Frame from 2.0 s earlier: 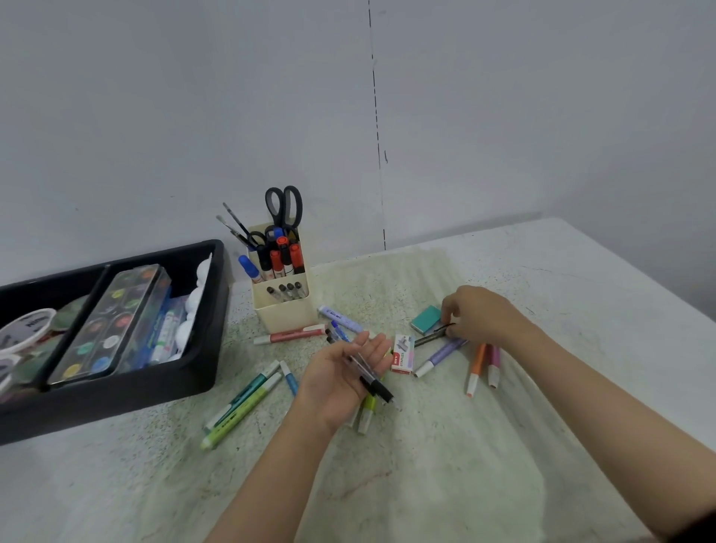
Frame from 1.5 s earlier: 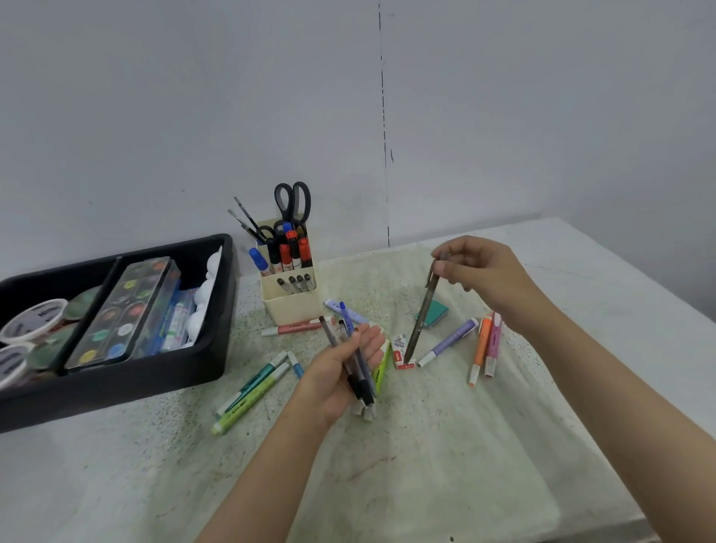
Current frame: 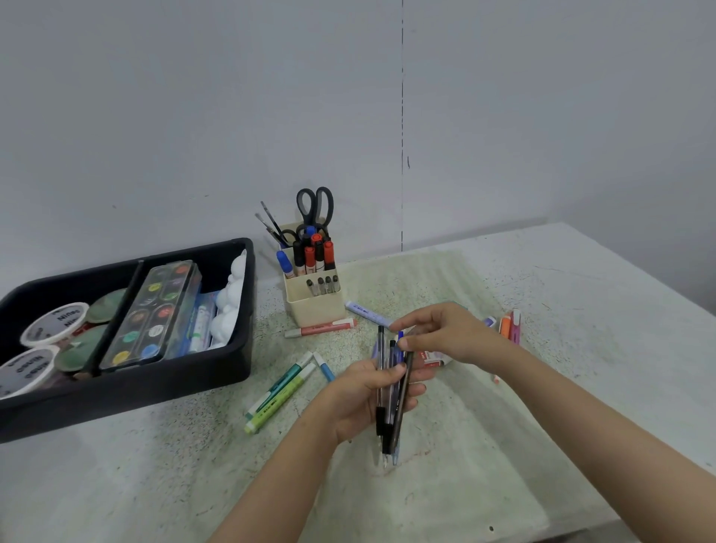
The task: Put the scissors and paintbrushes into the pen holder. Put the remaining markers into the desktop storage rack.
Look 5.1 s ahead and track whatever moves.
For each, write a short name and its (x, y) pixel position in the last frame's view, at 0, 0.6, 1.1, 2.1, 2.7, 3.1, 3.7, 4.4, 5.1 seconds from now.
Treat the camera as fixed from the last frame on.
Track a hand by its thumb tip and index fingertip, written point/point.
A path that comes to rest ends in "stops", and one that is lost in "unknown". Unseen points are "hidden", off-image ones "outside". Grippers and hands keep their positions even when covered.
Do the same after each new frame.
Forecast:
bunch of ballpoint pens: (388, 394) (374, 389) (357, 379) (284, 272) (302, 285) (305, 285) (302, 288) stops
dark ballpoint pen: (402, 400) (389, 396) (366, 388) hidden hidden hidden hidden hidden hidden
left hand: (408, 371)/(424, 365) (384, 361)/(409, 364) (369, 361)/(388, 357) (275, 273)/(276, 266) (290, 289)/(294, 266) (294, 284)/(299, 271) (303, 289)/(305, 277) (287, 286)/(294, 265) (69, 463)/(65, 432)
right hand: (398, 343)/(388, 330) (382, 339)/(378, 336) (360, 338)/(355, 332) (293, 274)/(284, 267) (304, 288)/(295, 265) (312, 276)/(304, 264) (303, 272)/(301, 280) (329, 284)/(324, 253) (233, 411)/(213, 393)

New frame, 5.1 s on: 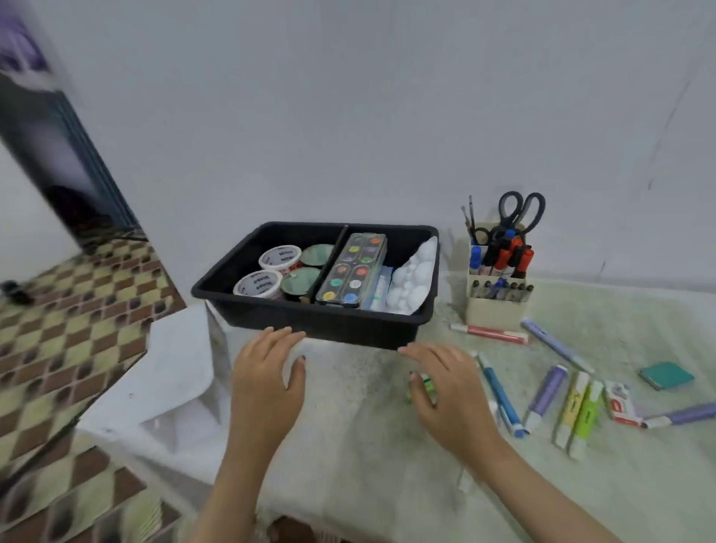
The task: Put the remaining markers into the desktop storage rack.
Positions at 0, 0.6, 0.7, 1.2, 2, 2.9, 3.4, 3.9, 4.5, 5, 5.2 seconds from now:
white desktop storage rack: (179, 375) (195, 359) (202, 359) (301, 374) (593, 436) (630, 276) (608, 268) (602, 268) (590, 258) stops
left hand: (298, 358)/(298, 335) (193, 359)/(161, 363) (168, 366)/(143, 367) (268, 412)/(231, 369) (640, 414)/(555, 287) (620, 288)/(632, 213) (586, 283)/(610, 221) (572, 292)/(591, 233) (563, 286)/(581, 226) (588, 362)/(615, 324) (629, 419)/(634, 373)
right hand: (416, 372)/(401, 351) (361, 407)/(351, 388) (361, 408)/(350, 387) (378, 394)/(375, 330) outside/(641, 359) (700, 268)/outside (658, 263)/(692, 212) (629, 298)/(676, 248) (619, 288)/(657, 243) (650, 350)/(645, 339) (646, 379)/(635, 353)

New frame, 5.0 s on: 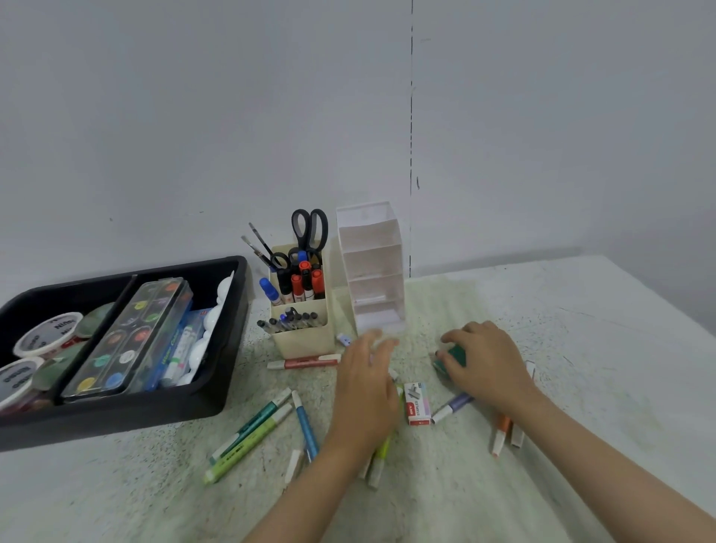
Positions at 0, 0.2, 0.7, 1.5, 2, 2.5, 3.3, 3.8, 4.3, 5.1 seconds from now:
small red and white box: (417, 403) (418, 408) (380, 378) (365, 370) (362, 348) (374, 326) (367, 316) stops
teal eraser: (452, 357) (451, 367) (453, 359) (432, 344) (390, 322) (391, 319) (390, 311) stops
purple highlighter: (455, 404) (455, 404) (455, 404) (455, 404) (455, 404) (455, 404) (455, 404) (455, 404) (479, 382) (361, 309)
pink highlighter: (519, 431) (519, 431) (519, 431) (519, 431) (519, 431) (519, 431) (519, 431) (527, 425) (533, 420) (427, 261)
left hand: (386, 374)/(399, 330) (423, 422)/(425, 371) (386, 390)/(385, 347) (362, 381)/(367, 363) (362, 364)/(362, 344) (373, 335)/(370, 315) (366, 340)/(369, 314) (420, 361)/(427, 348) (462, 381)/(464, 377) (353, 282)/(350, 245)
right hand: (436, 344)/(436, 330) (437, 372)/(430, 347) (444, 362)/(435, 350) (444, 343)/(435, 331) (397, 327)/(392, 313) (397, 329)/(388, 317) (395, 337)/(390, 307) (476, 357)/(465, 346) (528, 378)/(536, 375) (440, 232)/(444, 227)

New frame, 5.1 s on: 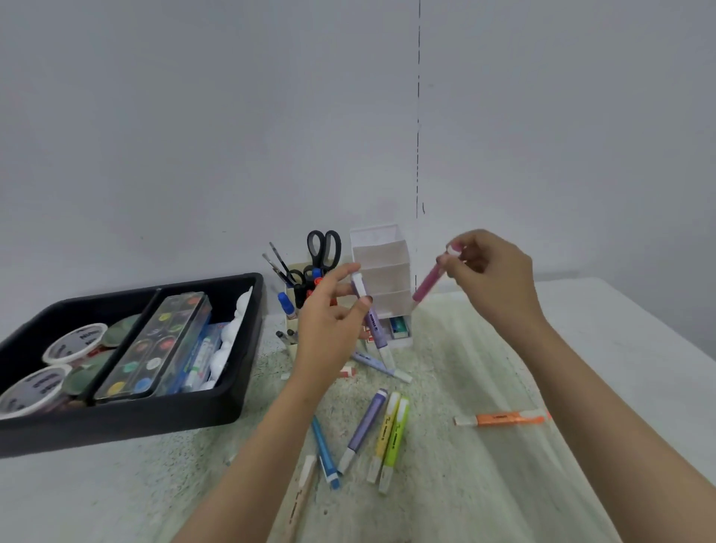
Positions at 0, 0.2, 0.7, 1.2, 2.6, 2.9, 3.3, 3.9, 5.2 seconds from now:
purple highlighter: (373, 320) (351, 293) (334, 244) (353, 231) (386, 261) (386, 262) (388, 263) (392, 261) (394, 262)
pink highlighter: (432, 278) (401, 233) (390, 253) (394, 259) (399, 261) stops
orange highlighter: (500, 419) (500, 419) (500, 419) (500, 419) (500, 419) (500, 419) (500, 419) (500, 419) (457, 351)
purple highlighter: (364, 430) (364, 430) (364, 430) (364, 430) (364, 430) (364, 430) (364, 430) (364, 430) (371, 357)
left hand: (365, 297)/(363, 264) (351, 276)/(343, 243) (334, 233)/(331, 204) (359, 230)/(365, 205) (391, 263)/(386, 261) (391, 264)/(386, 263) (392, 259)/(385, 265) (391, 259)/(390, 262) (370, 361)/(379, 345)
right hand: (443, 254)/(447, 250) (416, 221)/(420, 220) (391, 266)/(395, 257) (397, 266)/(401, 261) (404, 263)/(391, 259) (407, 259)/(398, 241) (412, 258)/(403, 228) (422, 263)/(401, 232) (465, 357)/(444, 346)

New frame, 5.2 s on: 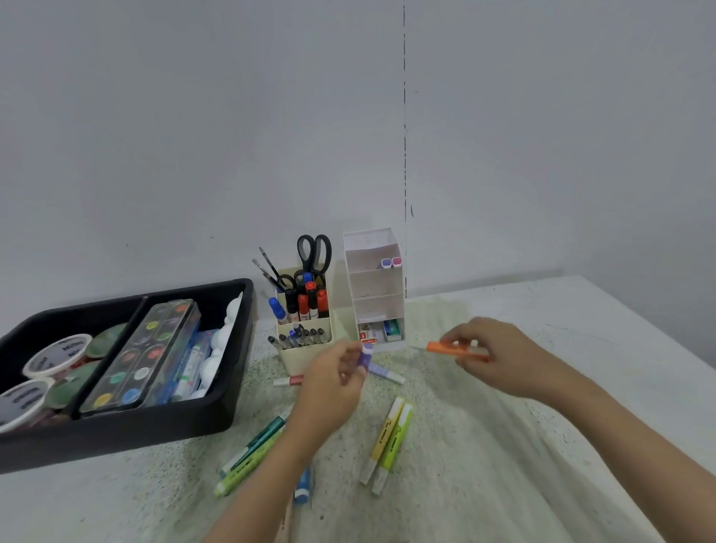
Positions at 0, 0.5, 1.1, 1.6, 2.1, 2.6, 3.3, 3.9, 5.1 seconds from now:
orange highlighter: (450, 349) (381, 238) (371, 241) (373, 265) stops
purple highlighter: (365, 358) (329, 262) (323, 243) (331, 231) (355, 248) (364, 267) stops
yellow highlighter: (381, 439) (381, 439) (381, 439) (381, 439) (381, 439) (381, 439) (381, 439) (381, 439) (351, 368)
lime green highlighter: (394, 448) (394, 448) (394, 448) (394, 448) (394, 448) (394, 448) (394, 448) (394, 448) (404, 317)
left hand: (364, 362)/(372, 346) (335, 241)/(343, 228) (306, 212)/(324, 198) (322, 218)/(325, 203) (351, 252)/(356, 243) (358, 275)/(356, 266) (362, 268)/(365, 258) (388, 408)/(386, 405) (349, 376)/(361, 358)
right hand: (457, 355)/(436, 344) (388, 219)/(395, 230) (380, 232)/(368, 219) (379, 272)/(377, 264) (381, 269)/(373, 261) (378, 267)/(366, 258) (387, 270)/(382, 240) (400, 445)/(413, 426) (410, 306)/(420, 288)

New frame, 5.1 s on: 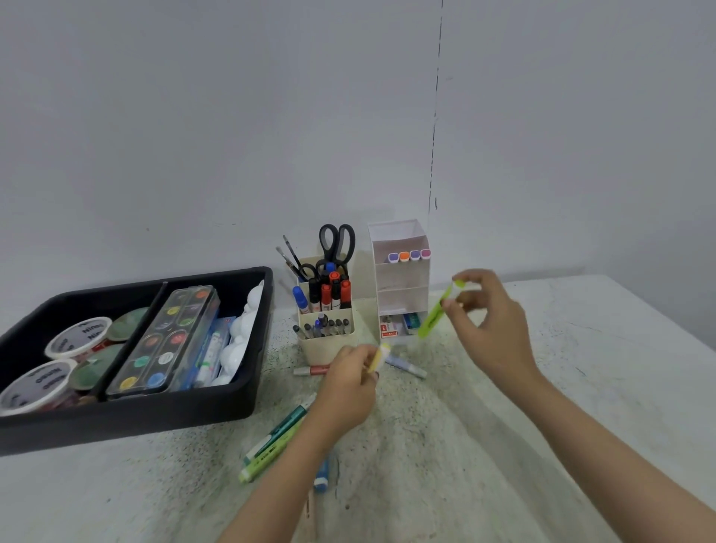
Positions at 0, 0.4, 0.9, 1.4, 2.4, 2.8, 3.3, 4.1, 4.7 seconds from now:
yellow highlighter: (377, 359) (377, 281) (391, 262) (407, 287) stops
lime green highlighter: (440, 310) (422, 281) stops
pale lavender highlighter: (401, 364) (401, 364) (401, 364) (401, 364) (401, 364) (401, 364) (401, 364) (407, 372) (437, 354)
blue highlighter: (322, 472) (322, 472) (322, 472) (322, 472) (322, 472) (322, 472) (322, 472) (322, 472) (365, 384)
left hand: (374, 368)/(386, 350) (382, 285)/(386, 273) (394, 270)/(401, 250) (405, 289)/(406, 287) (404, 278)/(405, 276) (403, 282)/(403, 270) (336, 408)/(343, 385) (319, 445)/(360, 428) (372, 390)/(374, 349)
right hand: (443, 299)/(454, 281) (429, 284)/(428, 275) (428, 293)/(422, 280) (434, 300)/(419, 279) (431, 308)/(423, 273) (432, 309)/(426, 275) (414, 375)/(409, 359) (422, 378)/(412, 381) (427, 339)/(435, 298)

